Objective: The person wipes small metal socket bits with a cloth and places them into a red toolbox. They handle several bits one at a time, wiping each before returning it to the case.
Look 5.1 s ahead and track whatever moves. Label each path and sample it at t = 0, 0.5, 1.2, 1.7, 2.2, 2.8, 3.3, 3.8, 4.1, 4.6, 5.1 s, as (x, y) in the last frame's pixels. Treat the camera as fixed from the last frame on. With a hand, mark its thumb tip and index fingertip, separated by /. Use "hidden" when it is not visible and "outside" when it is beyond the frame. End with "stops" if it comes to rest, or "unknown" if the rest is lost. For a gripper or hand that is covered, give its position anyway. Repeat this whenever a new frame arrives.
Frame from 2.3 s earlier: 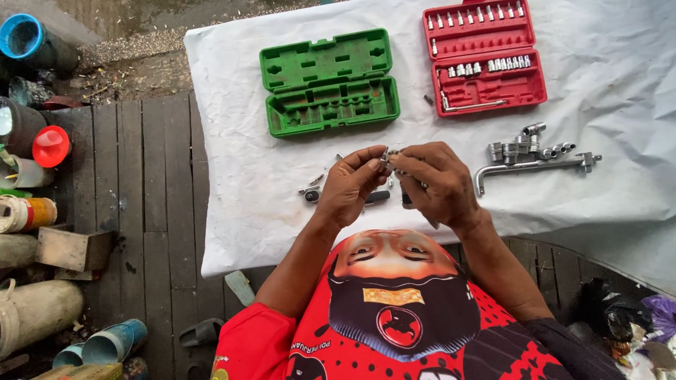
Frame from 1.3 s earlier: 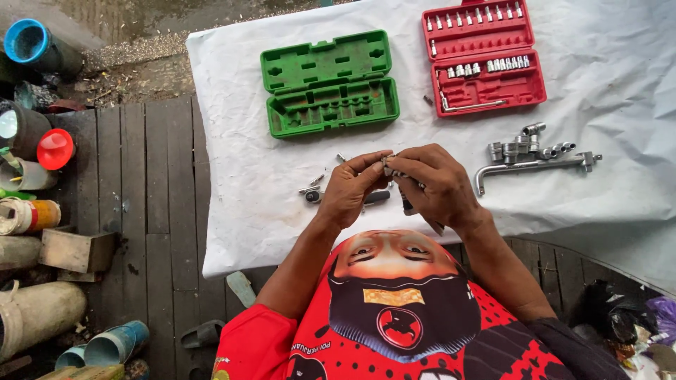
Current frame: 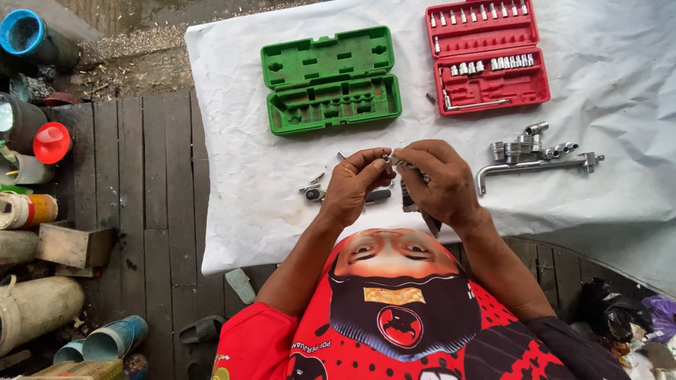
left hand: (381, 161)/(386, 151) (385, 165)/(390, 154) (383, 162)/(388, 150) (378, 157)/(378, 144) (375, 152)/(374, 151) (379, 155)/(388, 171) (376, 152)/(383, 175) (376, 153)/(377, 174) (380, 157)/(387, 176) (383, 166)/(383, 157) (384, 166)/(387, 157)

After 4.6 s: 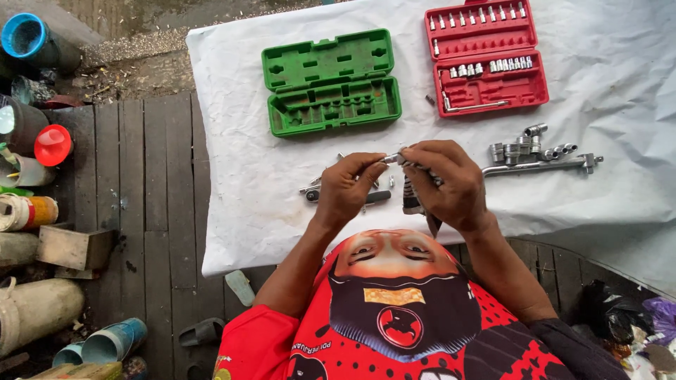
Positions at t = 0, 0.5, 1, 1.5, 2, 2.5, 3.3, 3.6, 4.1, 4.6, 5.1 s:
right hand: (409, 162)/(406, 153) (399, 166)/(392, 165) (404, 164)/(401, 158) (401, 168)/(395, 163) (396, 170)/(390, 165) (399, 166)/(392, 161) (404, 162)/(399, 160) (414, 153)/(410, 147) (408, 158)/(403, 152) (405, 159)/(400, 155) (404, 161)/(397, 156)

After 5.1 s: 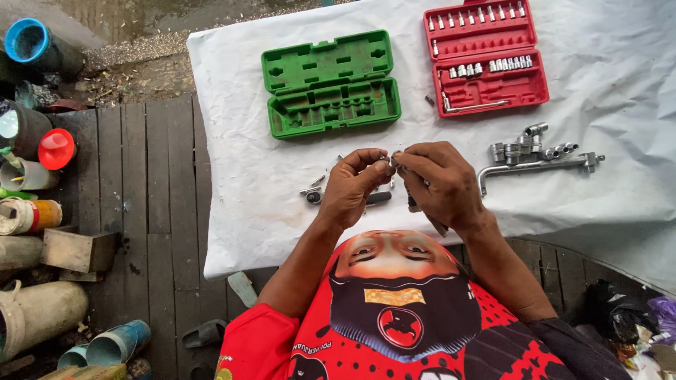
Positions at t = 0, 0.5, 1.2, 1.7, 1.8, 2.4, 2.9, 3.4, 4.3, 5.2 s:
right hand: (405, 163)/(398, 158) (406, 161)/(401, 156) (403, 166)/(397, 160) (404, 162)/(399, 156) (405, 160)/(402, 154) (406, 162)/(402, 157) (409, 164)/(406, 161) (417, 159)/(414, 154) (409, 163)/(402, 158) (410, 166)/(406, 165)

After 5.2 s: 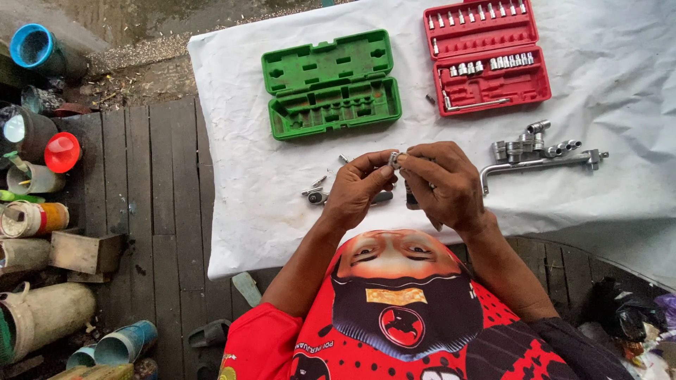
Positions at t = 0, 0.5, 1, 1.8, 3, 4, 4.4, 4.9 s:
left hand: (390, 169)/(393, 154) (390, 170)/(394, 155) (390, 172)/(392, 157) (387, 173)/(379, 145) (399, 175)/(390, 149) (387, 167)/(391, 152) (385, 171)/(387, 156) (385, 171)/(387, 157)
right hand: (408, 164)/(403, 163) (406, 166)/(401, 165) (415, 159)/(412, 153) (409, 163)/(402, 161) (411, 164)/(410, 152) (414, 163)/(409, 157) (414, 163)/(410, 157) (410, 168)/(405, 159)

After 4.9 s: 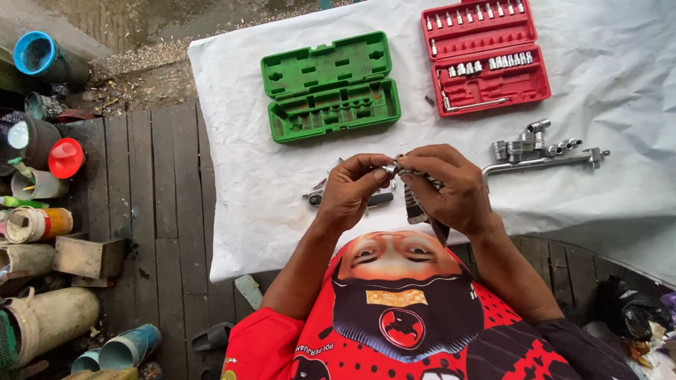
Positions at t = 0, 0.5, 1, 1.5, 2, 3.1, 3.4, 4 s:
left hand: (384, 173)/(385, 159) (380, 167)/(369, 147) (375, 163)/(364, 140) (383, 164)/(377, 143) (383, 166)/(382, 149) (390, 171)/(392, 156) stops

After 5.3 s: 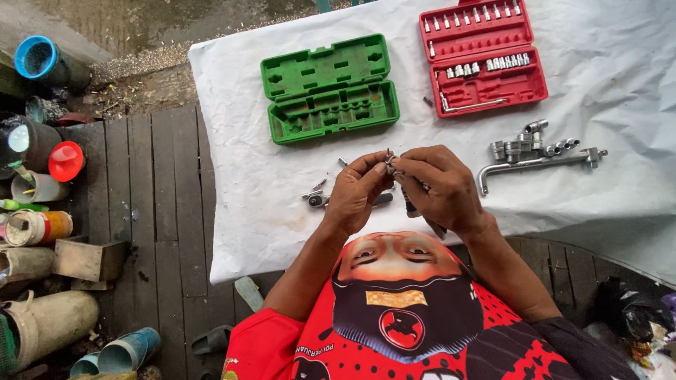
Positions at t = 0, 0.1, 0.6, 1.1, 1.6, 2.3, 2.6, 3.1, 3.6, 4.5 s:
left hand: (385, 165)/(389, 154) (385, 166)/(389, 154) (383, 163)/(389, 153) (382, 163)/(386, 151) (381, 165)/(381, 150) (381, 162)/(371, 152) (384, 163)/(385, 154) (377, 159)/(387, 154) (378, 161)/(387, 156) (385, 169)/(370, 149)

